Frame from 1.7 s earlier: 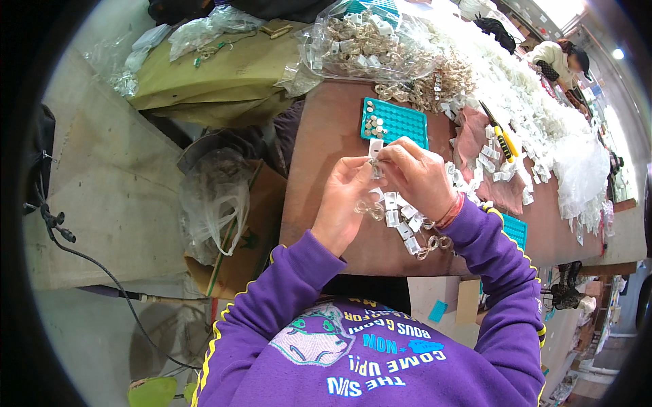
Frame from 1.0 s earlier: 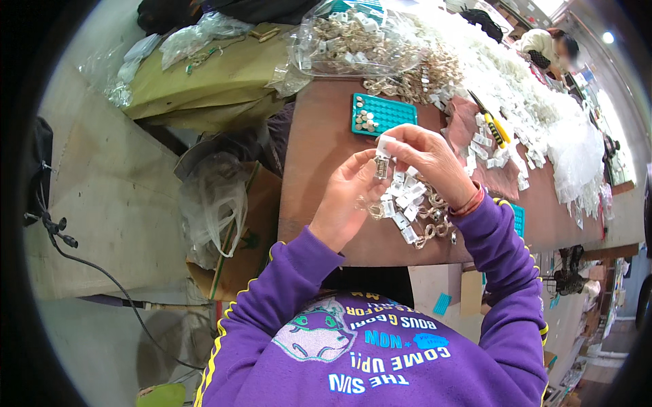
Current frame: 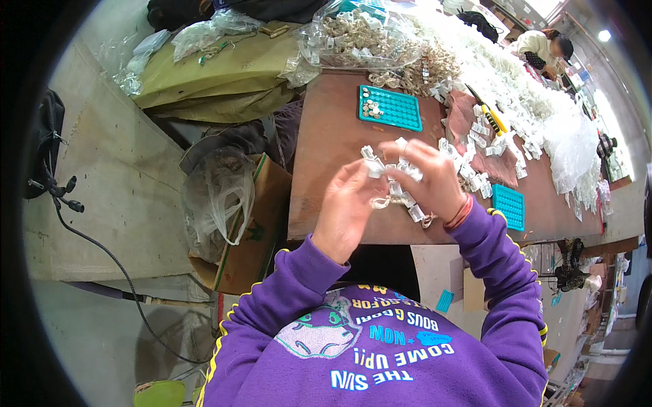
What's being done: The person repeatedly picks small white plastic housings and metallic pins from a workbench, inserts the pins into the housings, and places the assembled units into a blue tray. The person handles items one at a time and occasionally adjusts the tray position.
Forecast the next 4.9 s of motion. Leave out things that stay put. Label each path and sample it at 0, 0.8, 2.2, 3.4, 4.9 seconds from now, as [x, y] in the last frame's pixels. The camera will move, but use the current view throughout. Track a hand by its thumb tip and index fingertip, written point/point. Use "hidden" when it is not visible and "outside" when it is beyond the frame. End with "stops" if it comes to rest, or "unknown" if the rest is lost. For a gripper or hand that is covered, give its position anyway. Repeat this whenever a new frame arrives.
left hand: [359, 166]/[369, 160] [353, 174]/[356, 159] [356, 172]/[366, 163] [397, 148]/[409, 138] [387, 181]/[389, 177]
right hand: [390, 172]/[387, 153] [394, 147]/[392, 142] [384, 175]/[383, 167] [454, 212]/[451, 209] [468, 111]/[459, 102]

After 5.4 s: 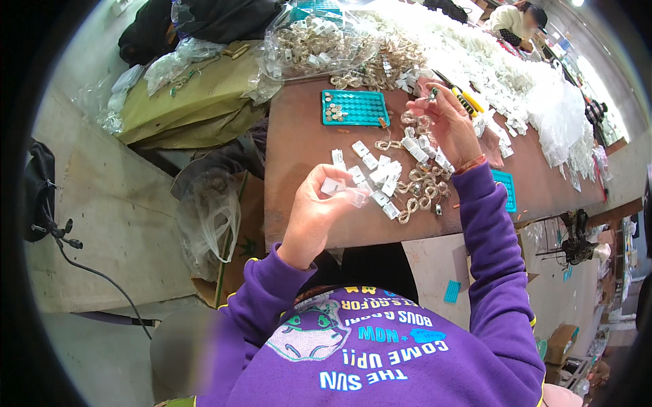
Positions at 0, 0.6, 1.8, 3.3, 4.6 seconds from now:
coiled light wire with small circuit board: [423, 118] [370, 177] [368, 238] [380, 215] hidden
left hand: [355, 195]/[349, 176] [340, 174]/[347, 166] [350, 184]/[363, 179] [346, 198]/[334, 174] [348, 195]/[334, 185]
right hand: [442, 93]/[426, 85] [370, 161]/[362, 150] [368, 201]/[361, 179] [357, 193]/[353, 194] [358, 204]/[360, 198]

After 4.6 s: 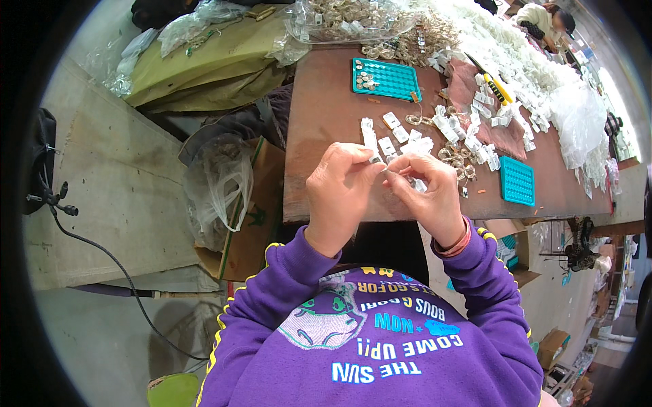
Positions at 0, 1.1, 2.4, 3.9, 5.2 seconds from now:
white hinged plastic housing: [373, 153] [352, 108] [363, 104] [365, 109] [369, 111]
left hand: [378, 166]/[365, 154] [343, 110]/[347, 112] [359, 116]/[359, 111] stops
right hand: [388, 177]/[391, 170] [383, 74]/[380, 70] [373, 110]/[373, 106] [361, 66]/[359, 61] [369, 115]/[377, 111]

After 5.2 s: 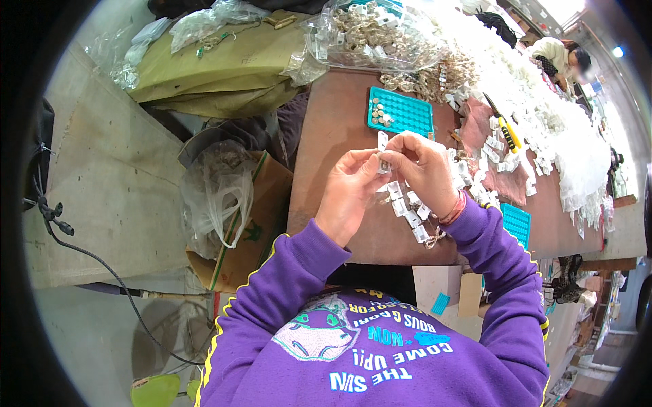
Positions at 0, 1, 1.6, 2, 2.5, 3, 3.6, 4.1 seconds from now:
white hinged plastic housing: [383, 153] [382, 166] [388, 168] [365, 148] [371, 150] [367, 152] [367, 153] [385, 163]
coiled light wire with small circuit board: hidden [379, 198] [384, 195] [366, 184] [365, 186] [364, 189] [375, 192] [384, 195]
left hand: [372, 156]/[377, 152] [367, 156]/[385, 152] [371, 160]/[382, 156] [354, 148]/[353, 140] [358, 150]/[360, 140] [357, 149]/[359, 142] [356, 147]/[360, 143] [372, 156]/[381, 153]
right hand: [382, 156]/[390, 153] [385, 178]/[381, 152] [389, 178]/[386, 154] [403, 157]/[400, 151] [397, 162]/[397, 162] [402, 157]/[399, 154] [395, 156]/[394, 153] [398, 153]/[395, 153]

